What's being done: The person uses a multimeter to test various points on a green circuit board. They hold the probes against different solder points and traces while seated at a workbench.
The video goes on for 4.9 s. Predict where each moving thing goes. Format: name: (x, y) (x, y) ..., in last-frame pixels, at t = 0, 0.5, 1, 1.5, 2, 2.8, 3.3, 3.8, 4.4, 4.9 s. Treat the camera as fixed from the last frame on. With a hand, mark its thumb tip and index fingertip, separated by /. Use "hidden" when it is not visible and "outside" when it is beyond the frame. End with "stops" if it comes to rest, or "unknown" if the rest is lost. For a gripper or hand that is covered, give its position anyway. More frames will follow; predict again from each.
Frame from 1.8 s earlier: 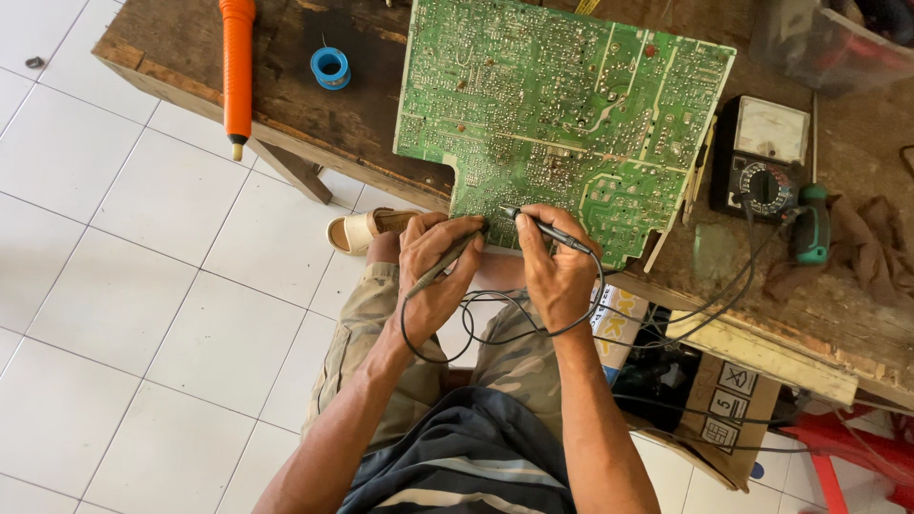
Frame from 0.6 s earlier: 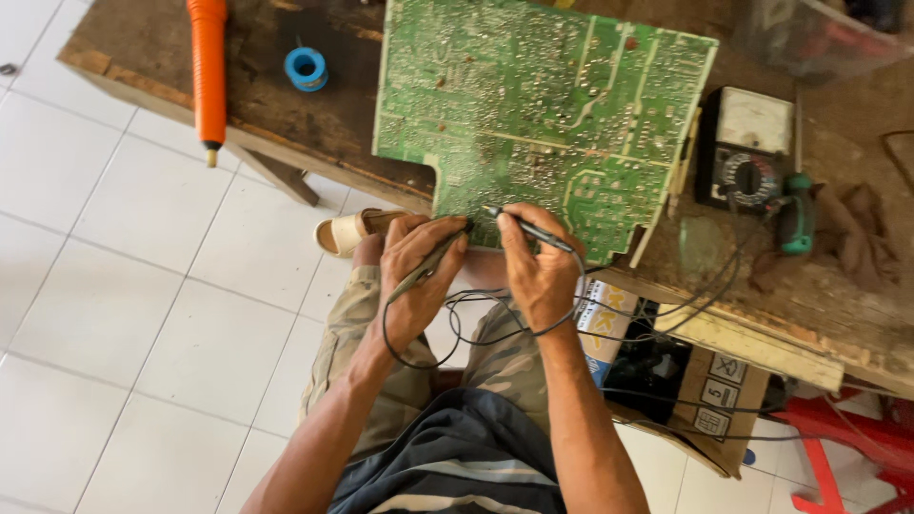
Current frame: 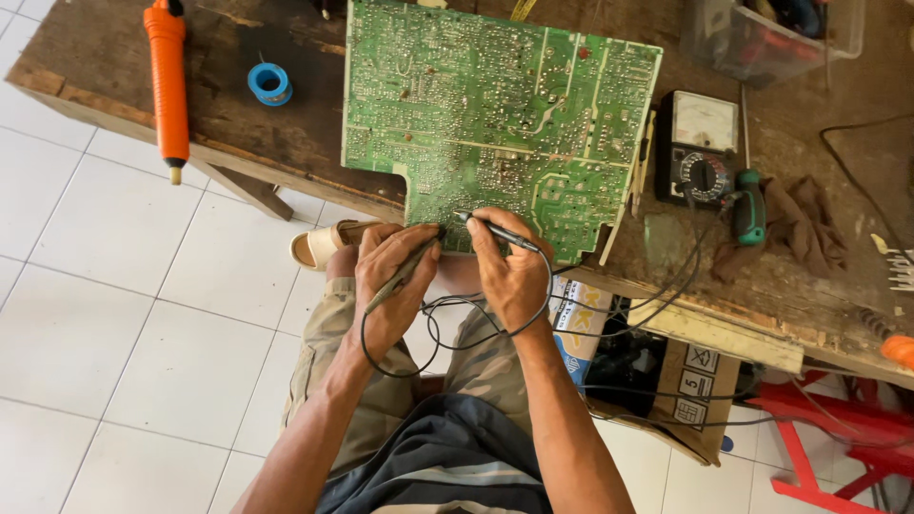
grey-olive multimeter probe: (403, 270) (402, 268) (401, 264) (402, 265) (401, 267) (402, 267) (419, 275) (425, 259) stops
black multimeter probe: (501, 233) (507, 234) (504, 242) (527, 246) (506, 245) stops
left hand: (438, 246)/(438, 231) (434, 243)/(433, 229) (433, 240)/(430, 224) (435, 242)/(433, 226) (433, 242)/(431, 227) (434, 243)/(432, 226) (446, 243)/(438, 227) (454, 232)/(453, 214) stops
right hand: (473, 219)/(473, 214) (478, 222)/(477, 213) (487, 229)/(487, 215) (510, 237)/(511, 219) (484, 232)/(488, 217) (483, 227)/(484, 215) (495, 228)/(496, 213) (492, 227)/(494, 211) (488, 226)/(490, 212) (486, 225)/(487, 213)

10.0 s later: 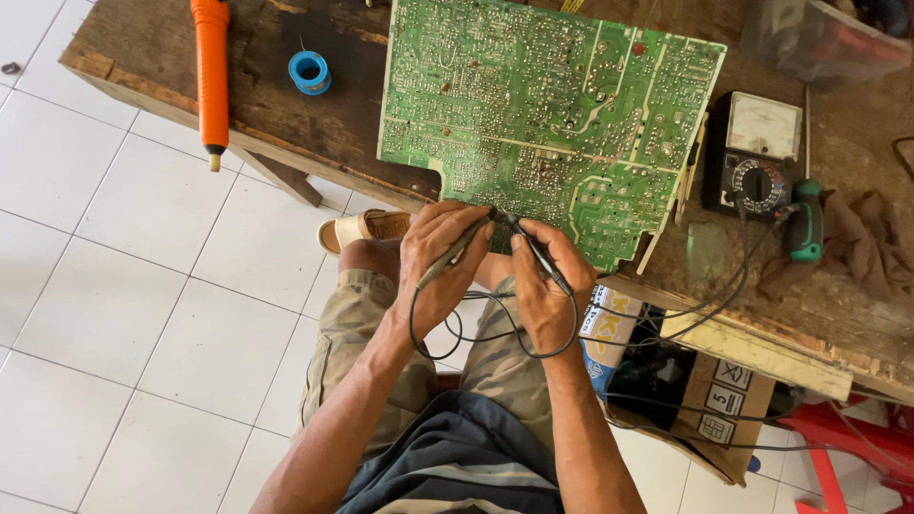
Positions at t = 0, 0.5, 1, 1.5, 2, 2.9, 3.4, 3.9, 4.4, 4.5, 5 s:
grey-olive multimeter probe: (453, 251) (444, 253) (445, 254) (448, 270) (454, 301) (486, 297) (483, 302) (468, 302) (453, 301) stops
black multimeter probe: (540, 256) (546, 252) (599, 259) (574, 310) (559, 309) (579, 288) (573, 277) (572, 279) (568, 279) (566, 278) (560, 280)
left hand: (490, 223)/(489, 209) (482, 223)/(481, 208) (481, 224)/(480, 212) (485, 239)/(484, 218) (485, 279)/(481, 259) (520, 270)/(517, 250) (515, 268)/(513, 248) (496, 268)/(493, 248) (481, 265)/(477, 247) stops
right hand: (523, 237)/(524, 223) (526, 233)/(531, 219) (581, 243)/(585, 224) (559, 286)/(572, 255) (544, 294)/(562, 264) (563, 274)/(575, 256) (558, 261)/(565, 245) (557, 264)/(566, 248) (552, 265)/(561, 249) (550, 265)/(560, 249) (544, 266)/(554, 251)

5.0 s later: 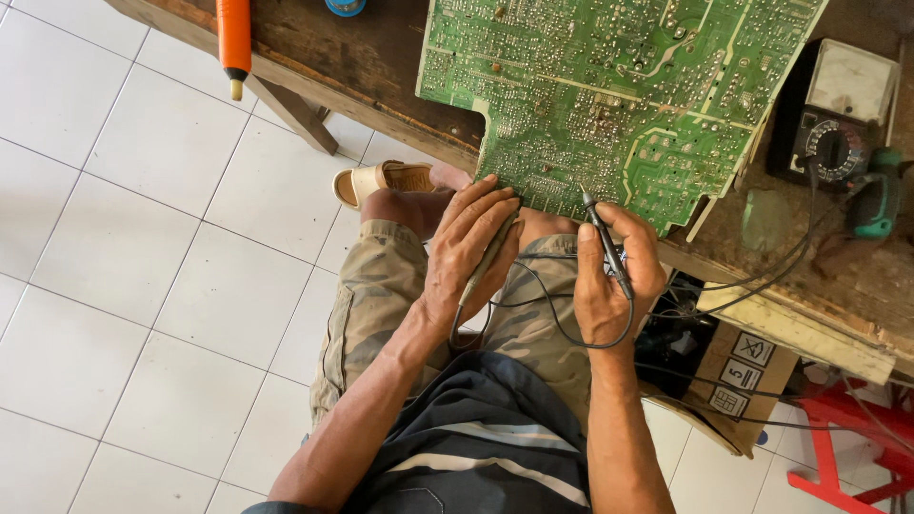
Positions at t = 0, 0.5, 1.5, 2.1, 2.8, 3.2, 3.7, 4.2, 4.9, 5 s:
black multimeter probe: (606, 243) (582, 240) stops
right hand: (590, 226)/(602, 211) (565, 222)/(574, 206) (562, 217)/(564, 205) stops

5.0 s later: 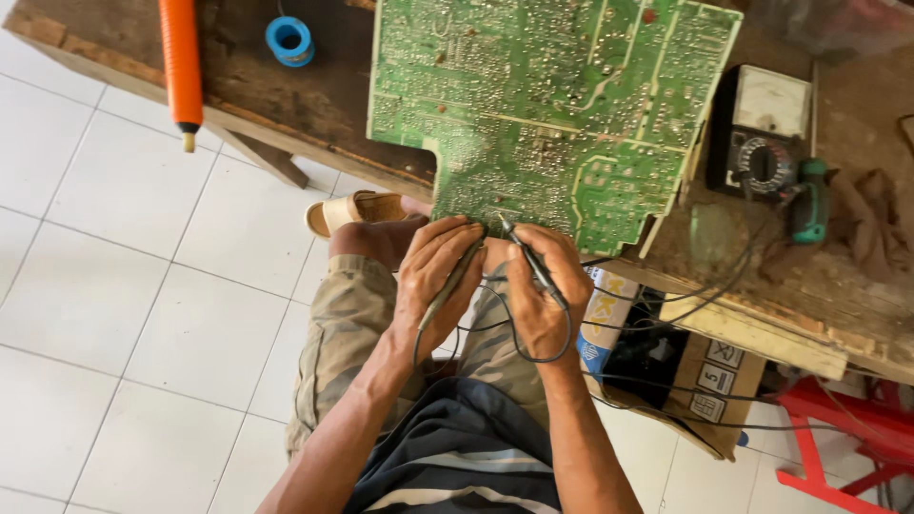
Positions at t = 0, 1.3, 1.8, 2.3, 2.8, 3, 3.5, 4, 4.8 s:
grey-olive multimeter probe: (451, 281) (451, 280) (453, 279) (451, 281) (444, 280) (413, 253) (321, 65) (346, 81) (354, 90)
black multimeter probe: (533, 261) (539, 264) (538, 265) (530, 269) (534, 268) (600, 270) (710, 241) (694, 239) (696, 242)
left hand: (485, 251)/(481, 232) (484, 249)/(482, 233) (485, 248)/(484, 232) (484, 253)/(481, 234) (479, 248)/(478, 232) (448, 220)/(448, 198) (345, 32)/(333, 11) (358, 49)/(350, 32) (364, 58)/(355, 36)
right hand: (518, 245)/(518, 233) (524, 242)/(521, 230) (521, 244)/(519, 231) (512, 250)/(514, 236) (517, 252)/(520, 237) (579, 254)/(587, 229) (710, 204)/(721, 189) (694, 205)/(717, 184) (696, 209)/(717, 190)

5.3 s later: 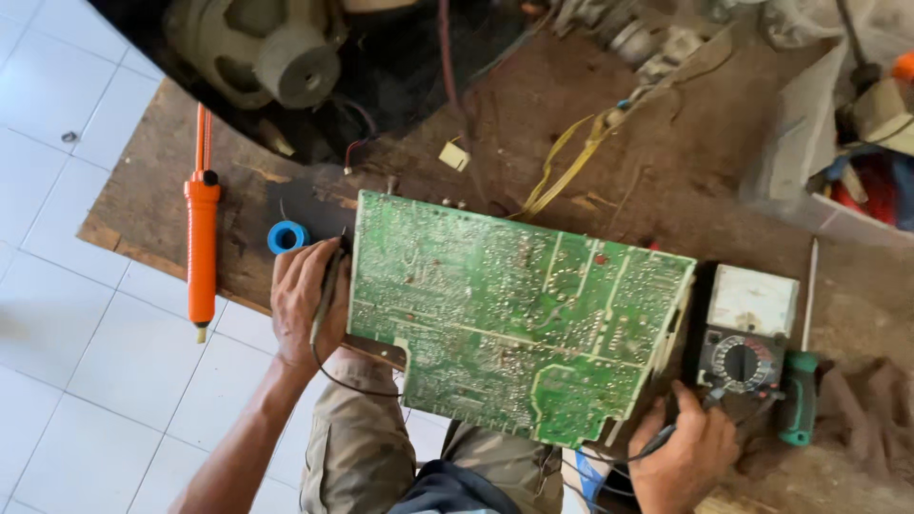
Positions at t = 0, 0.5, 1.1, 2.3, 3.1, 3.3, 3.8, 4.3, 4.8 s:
grey-olive multimeter probe: (327, 290) (330, 305) (408, 284) (495, 278) (499, 281) (499, 279) (499, 287) stops
black multimeter probe: (661, 435) (660, 405) (699, 369) (580, 277) (577, 280) (578, 281) (576, 266) stops
left hand: (344, 259)/(337, 243) (340, 282)/(336, 266) (435, 252)/(436, 228) (524, 253)/(522, 235) (527, 250)/(526, 236) (528, 250)/(528, 236) (526, 259)/(528, 241) stops
right hand: (663, 400)/(681, 385) (656, 374)/(674, 353) (687, 343)/(698, 311) (560, 258)/(560, 244) (559, 263)/(556, 248) (557, 264)/(554, 249) (562, 255)/(560, 240) stops

